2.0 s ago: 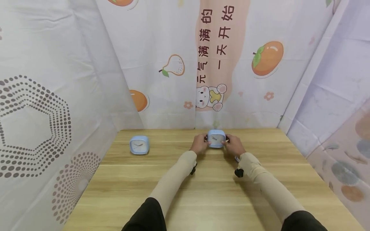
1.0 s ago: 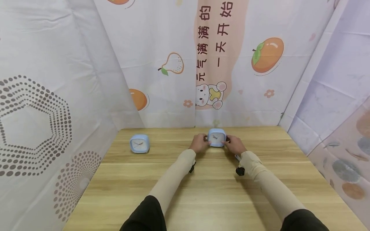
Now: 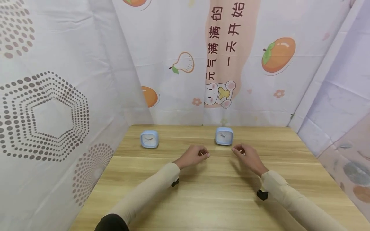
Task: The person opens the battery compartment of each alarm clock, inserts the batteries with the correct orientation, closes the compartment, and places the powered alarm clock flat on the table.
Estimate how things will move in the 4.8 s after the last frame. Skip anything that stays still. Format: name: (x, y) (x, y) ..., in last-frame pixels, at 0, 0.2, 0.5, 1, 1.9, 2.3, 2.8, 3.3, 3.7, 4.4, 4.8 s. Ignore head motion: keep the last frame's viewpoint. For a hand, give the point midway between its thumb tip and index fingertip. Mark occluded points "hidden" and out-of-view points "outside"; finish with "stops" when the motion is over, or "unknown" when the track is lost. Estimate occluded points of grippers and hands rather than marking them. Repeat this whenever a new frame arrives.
left hand: (209, 156) (208, 161) (208, 169) (207, 174) (193, 161) (176, 148) (154, 139) (136, 135) (133, 135) (137, 132) (139, 133)
right hand: (233, 149) (232, 155) (228, 165) (224, 173) (212, 173) (202, 168) (191, 164) (181, 155) (171, 149) (163, 143) (159, 141)

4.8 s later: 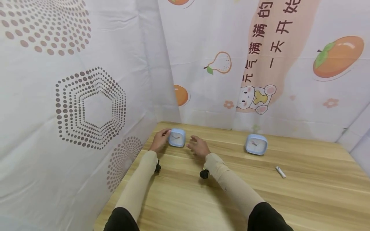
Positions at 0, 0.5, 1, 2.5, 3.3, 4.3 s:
light blue square alarm clock: (177, 137) (177, 138) (176, 139) (189, 144) (207, 149) (222, 160)
left hand: (168, 130) (169, 132) (168, 133) (181, 138) (198, 143) (214, 153)
right hand: (187, 141) (183, 144) (183, 144) (195, 145) (211, 151) (227, 163)

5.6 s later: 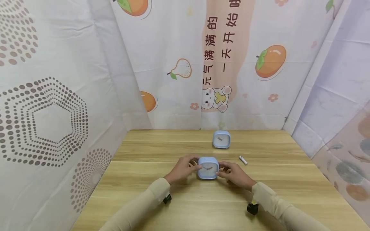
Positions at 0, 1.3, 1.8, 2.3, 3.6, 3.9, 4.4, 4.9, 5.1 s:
light blue square alarm clock: (208, 167) (208, 169) (209, 175) (209, 179) (208, 181) (207, 178) stops
light blue battery cover: hidden hidden hidden hidden (207, 172) (207, 169) (212, 169) (214, 170) (215, 170)
left hand: (201, 165) (201, 167) (200, 172) (200, 175) (201, 183) (198, 179) (197, 177) (204, 180) (205, 179)
right hand: (215, 171) (215, 172) (215, 177) (215, 179) (214, 176) (213, 176) (212, 175) stops

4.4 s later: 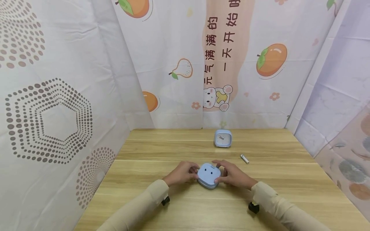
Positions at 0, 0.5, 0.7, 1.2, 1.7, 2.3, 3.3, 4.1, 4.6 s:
light blue battery cover: (213, 167) (215, 168) (216, 168) (214, 174) (212, 176) (208, 179) stops
left hand: (198, 176) (205, 178) (206, 177) (198, 174) (197, 173) (204, 176) stops
right hand: (213, 173) (209, 174) (210, 173) (215, 172) (213, 173) (209, 176) (207, 181) stops

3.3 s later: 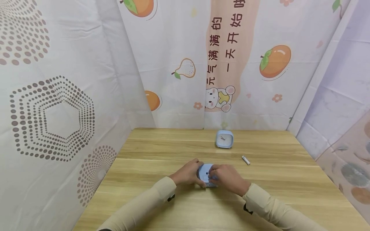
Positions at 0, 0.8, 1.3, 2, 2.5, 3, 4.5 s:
light blue battery cover: (207, 179) (207, 180) (207, 179) (208, 178) (210, 175) (212, 173) (219, 176)
right hand: (208, 182) (209, 183) (209, 183) (209, 180) (209, 175) (213, 173) (221, 174)

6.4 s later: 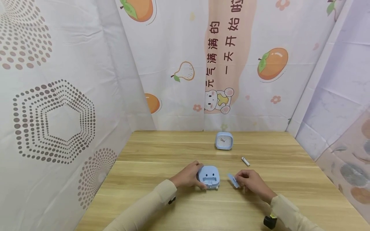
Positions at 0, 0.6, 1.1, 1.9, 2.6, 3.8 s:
light blue battery cover: (234, 181) (238, 182) (241, 182) (249, 184) (251, 186) (251, 188)
right hand: (235, 180) (240, 182) (243, 183) (251, 184) (253, 186) (254, 183)

